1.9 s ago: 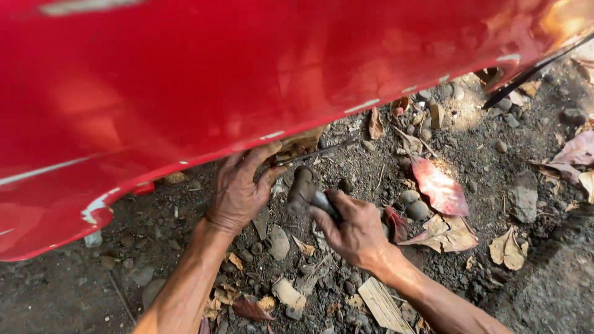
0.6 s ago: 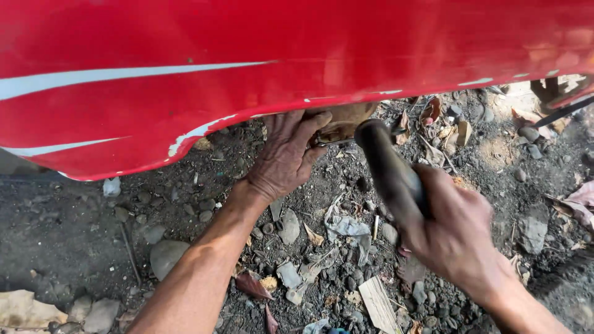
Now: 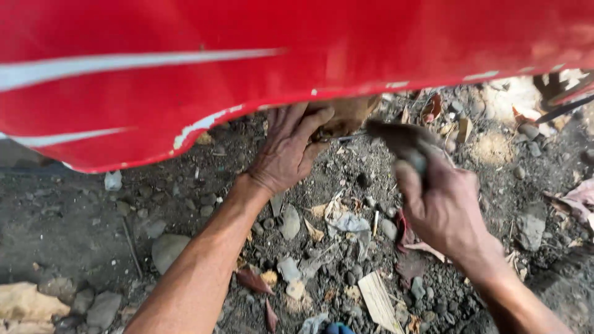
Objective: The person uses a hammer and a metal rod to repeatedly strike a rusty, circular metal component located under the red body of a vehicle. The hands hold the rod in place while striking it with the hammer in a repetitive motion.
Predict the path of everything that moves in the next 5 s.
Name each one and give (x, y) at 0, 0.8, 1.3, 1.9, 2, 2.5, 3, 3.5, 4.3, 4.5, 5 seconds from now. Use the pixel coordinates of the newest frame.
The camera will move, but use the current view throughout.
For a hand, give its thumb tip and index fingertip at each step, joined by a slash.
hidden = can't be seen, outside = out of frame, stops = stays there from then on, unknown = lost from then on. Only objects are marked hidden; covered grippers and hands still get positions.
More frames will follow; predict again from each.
dark metal hammer: (404, 139) (422, 144) (441, 125) (449, 119) (426, 145) (445, 132) (413, 167) (469, 156) (459, 134) (381, 149) (420, 148)
thin metal rod (wrench): (339, 138) (347, 139) (351, 144) (347, 146) (347, 150) (345, 144) (344, 145) (350, 153) (344, 155) (338, 155) (334, 155)
left hand: (330, 140)/(333, 111) (329, 142)/(333, 110) (330, 144)/(334, 110) (326, 146)/(334, 114) (325, 146)/(333, 115) (329, 141)/(336, 111) (328, 140)/(336, 109) (331, 145)/(333, 98) (332, 145)/(341, 113) (332, 144)/(341, 113) (328, 142)/(335, 113)
right hand: (405, 164)/(414, 176) (406, 162)/(410, 170) (410, 152)/(412, 172) (430, 147)/(419, 177) (425, 155)/(409, 190) (421, 149)/(407, 184) (385, 181)/(381, 203) (432, 165)/(414, 178) (424, 146)/(409, 159) (365, 161)/(361, 181) (397, 157)/(387, 181)

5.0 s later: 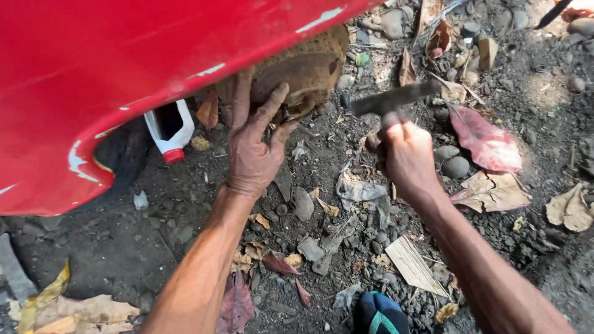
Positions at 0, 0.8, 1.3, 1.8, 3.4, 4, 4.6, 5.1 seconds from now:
dark metal hammer: (390, 101) (328, 221) (328, 221) (328, 221) (376, 90) (400, 94) (406, 87) (381, 96)
thin metal rod (wrench): (304, 131) (303, 132) (324, 128) (327, 108) (315, 122) stops
left hand: (299, 119)/(289, 88) (305, 116)/(295, 113) (306, 119)/(298, 107) (304, 116)/(297, 113) (294, 116)/(293, 114) (298, 119)/(290, 74) (296, 123)/(301, 80) (295, 126)/(308, 87)
right hand: (387, 115)/(381, 144) (309, 151)/(320, 138) (340, 142)/(337, 145) (346, 110)/(356, 98) (371, 113)/(383, 121) (390, 114)/(400, 137) (396, 107)/(390, 102) (370, 117)/(376, 131)

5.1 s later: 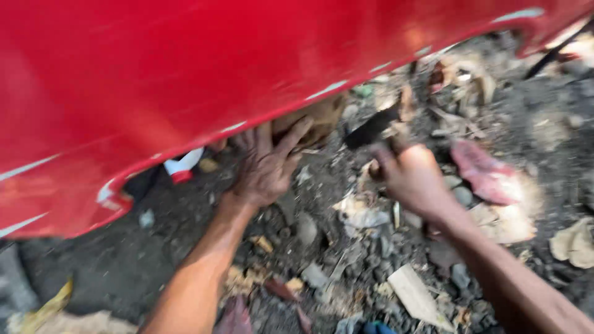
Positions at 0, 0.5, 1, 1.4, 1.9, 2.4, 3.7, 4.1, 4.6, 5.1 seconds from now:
dark metal hammer: (374, 129) (402, 113) (342, 135) (356, 142) (366, 168) (350, 147) (358, 144) (363, 153) (336, 190) (315, 258)
thin metal rod (wrench): (311, 151) (312, 154) (300, 158) (300, 158) (301, 159) (301, 160) (305, 162) (300, 166) (295, 171) (290, 165)
left hand: (292, 156)/(304, 121) (293, 154)/(302, 121) (296, 153)/(307, 122) (297, 149)/(306, 116) (294, 153)/(320, 98) (284, 157)/(310, 126) (281, 157)/(303, 122) (287, 161)/(304, 126) (287, 161)/(304, 123) (286, 159)/(281, 151)
right hand: (364, 148)/(371, 161) (378, 131)/(373, 150) (357, 146)/(365, 162) (349, 161)/(351, 181) (362, 181)/(357, 199) (347, 154)/(337, 162) (350, 157)/(338, 173) (356, 158)/(350, 177) (323, 201)/(333, 204) (292, 184)/(294, 170)

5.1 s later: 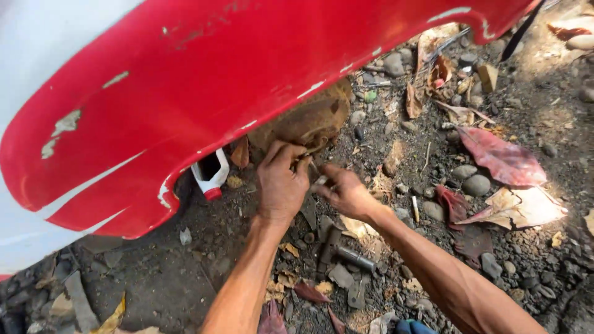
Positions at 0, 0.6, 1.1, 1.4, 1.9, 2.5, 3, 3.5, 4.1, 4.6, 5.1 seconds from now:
dark metal hammer: (340, 252) (340, 252) (340, 252) (343, 246) (345, 246) (391, 122) (361, 132) (364, 121) (403, 105) (375, 123) (407, 98)
thin metal rod (wrench): (315, 167) (335, 154) (343, 138) (346, 139) (352, 138) (350, 143) (343, 145) (336, 147) (352, 152) (341, 156) (343, 156)
left hand: (309, 161)/(304, 155) (313, 163)/(307, 154) (313, 154)/(308, 154) (317, 153)/(306, 156) (328, 154)/(329, 117) (319, 161)/(313, 129) (318, 152)/(332, 123) (320, 155)/(333, 129) (323, 162)/(333, 137) (329, 159)/(341, 134) (325, 158)/(337, 132)
right hand: (318, 185)/(319, 173) (364, 154)/(361, 156) (371, 142)/(390, 144) (361, 264)/(366, 247) (371, 262)/(370, 252) (410, 151)/(414, 137) (390, 147)/(402, 144) (393, 141)/(404, 143) (402, 138)/(407, 131) (393, 144)/(412, 166) (411, 129)/(406, 125)

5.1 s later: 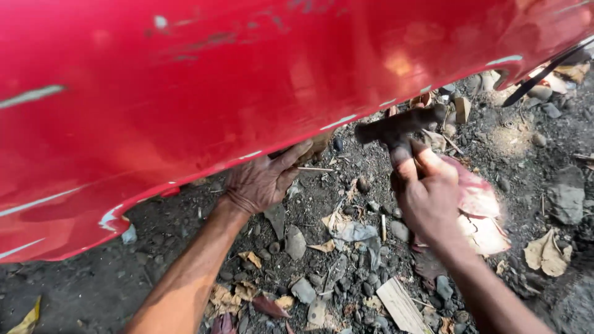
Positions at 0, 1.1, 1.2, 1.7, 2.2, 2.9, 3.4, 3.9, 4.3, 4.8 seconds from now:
dark metal hammer: (399, 127) (396, 150) (338, 170) (331, 243) stops
thin metal rod (wrench): (316, 169) hidden hidden (300, 179) (312, 175) (316, 157) (316, 159) (318, 166) (316, 163) (315, 158)
left hand: (298, 168)/(316, 143) (297, 169)/(311, 144) (299, 165)/(314, 142) (295, 172)/(283, 160) (292, 173)/(284, 159) (292, 168)/(290, 168) stops
right hand: (389, 155)/(384, 149) (380, 175)/(368, 183) (339, 189)/(336, 193) (312, 208)/(327, 206) (330, 183)/(328, 182) (345, 154)/(344, 152) (346, 151)/(346, 151) (340, 161)/(345, 163) (336, 166)/(338, 166) (336, 158)/(342, 160)

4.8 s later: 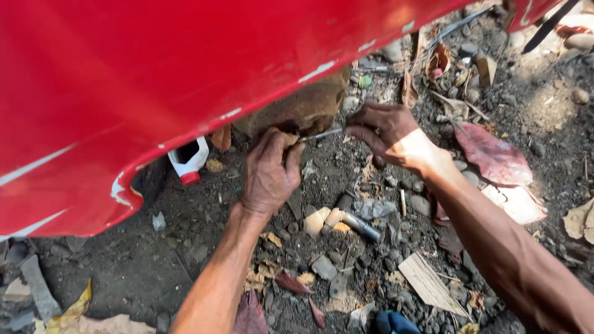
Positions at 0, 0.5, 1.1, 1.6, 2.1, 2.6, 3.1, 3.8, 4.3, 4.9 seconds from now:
dark metal hammer: (351, 219) (351, 219) (351, 219) (351, 219) (351, 219) (340, 221) (338, 228) (444, 100) (367, 114) (369, 130)
thin metal rod (wrench): (323, 135) (334, 145) (318, 128) (315, 130) (337, 128) (351, 133) (344, 131) (351, 135) (328, 134) (332, 139)
left hand: (302, 147)/(297, 146) (310, 151)/(299, 133) (306, 146)/(303, 138) (301, 149)/(295, 143) (317, 138)/(315, 110) (324, 141)/(320, 96) (321, 142)/(315, 127) (323, 138)/(321, 137) (322, 143)/(323, 127) (322, 144)/(327, 135)
right hand: (345, 133)/(351, 134) (364, 148)/(363, 152) (337, 114)/(338, 114) (347, 117)/(333, 119) (360, 125)/(364, 123) (360, 238)/(357, 216) (357, 244)/(350, 229) (430, 130)/(437, 135) (378, 149)/(398, 145) (371, 156)/(387, 169)

